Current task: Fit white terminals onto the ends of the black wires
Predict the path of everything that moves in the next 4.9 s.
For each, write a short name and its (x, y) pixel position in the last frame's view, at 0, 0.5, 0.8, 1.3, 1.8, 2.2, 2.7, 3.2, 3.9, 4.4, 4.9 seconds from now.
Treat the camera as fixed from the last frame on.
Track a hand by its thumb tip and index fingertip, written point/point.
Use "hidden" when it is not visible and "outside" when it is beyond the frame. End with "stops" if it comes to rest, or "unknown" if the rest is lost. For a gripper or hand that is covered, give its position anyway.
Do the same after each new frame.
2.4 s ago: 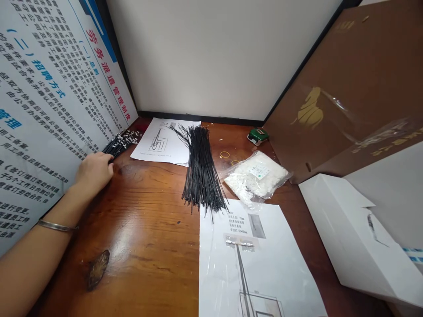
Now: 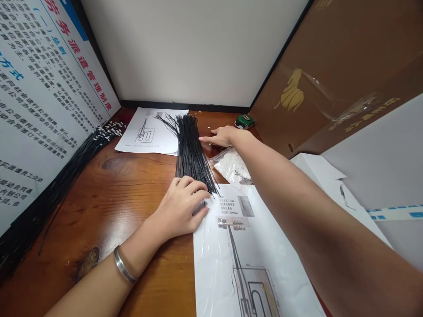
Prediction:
black wire: hidden hidden hidden hidden hidden hidden hidden hidden (200, 182) (217, 208) (197, 221)
left hand: (208, 208)/(210, 200) (207, 198)/(207, 200) (209, 205)/(208, 198) (204, 195)/(206, 193) (206, 201)/(207, 194) (202, 196)/(204, 191) (201, 191)/(204, 193) (214, 205)/(216, 208) (199, 194)/(207, 190) (203, 201)/(217, 187) (198, 196)/(207, 195)
right hand: (198, 139)/(211, 133) (200, 133)/(209, 133) (214, 127)/(214, 122) (247, 171)/(239, 171) (239, 171)/(234, 168) (239, 169)/(236, 172) (245, 165)/(241, 168) (215, 187)/(204, 184) (211, 190)/(204, 189) (214, 191)/(206, 194) (213, 188)/(205, 184)

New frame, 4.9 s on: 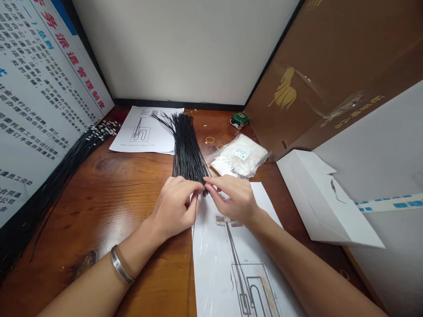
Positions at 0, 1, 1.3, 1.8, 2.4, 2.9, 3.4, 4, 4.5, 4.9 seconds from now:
black wire: (195, 220) (193, 245) (207, 248) (193, 251) (178, 246) (176, 245) (183, 245) (184, 245) (184, 245) (197, 247)
small white terminal: hidden hidden hidden hidden (197, 194) (211, 179) (211, 176) (209, 179) stops
left hand: (195, 195)/(204, 193) (199, 194)/(202, 192) (208, 208)/(209, 208) (198, 185)/(201, 187) (202, 180)/(201, 175) (202, 175)/(203, 178) (205, 179)/(207, 183) (206, 183)/(205, 191) (208, 184)/(210, 187) (209, 184)/(208, 189)
right hand: (211, 186)/(202, 182) (210, 190)/(201, 188) (210, 189)/(202, 189) (210, 193)/(201, 197) (202, 196)/(195, 199) (214, 179)/(211, 179) (214, 178)/(211, 176) (212, 183)/(208, 176) (213, 182)/(206, 176) (215, 183)/(206, 181)

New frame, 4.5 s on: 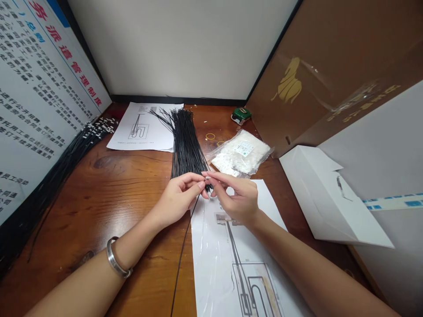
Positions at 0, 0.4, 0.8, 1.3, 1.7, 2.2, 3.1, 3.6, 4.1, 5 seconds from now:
black wire: (182, 246) (196, 247) (177, 248) (171, 248) (169, 248) (171, 250) (184, 250) (179, 249) (175, 251) (172, 251)
left hand: (207, 182)/(209, 186) (208, 182)/(208, 187) (210, 184)/(205, 189) (208, 182)/(208, 191) (208, 181)/(207, 192) (206, 186)/(214, 193) (215, 191)/(209, 194) (213, 188)/(210, 195) (209, 185)/(209, 192) (208, 183)/(208, 188)
right hand: (213, 181)/(205, 175) (214, 181)/(205, 179) (212, 182)/(207, 181) (213, 182)/(206, 180) (211, 183)/(207, 184) (214, 181)/(213, 182) (210, 181)/(209, 185) (210, 182)/(208, 186) (211, 182)/(206, 183) (208, 183)/(205, 180)

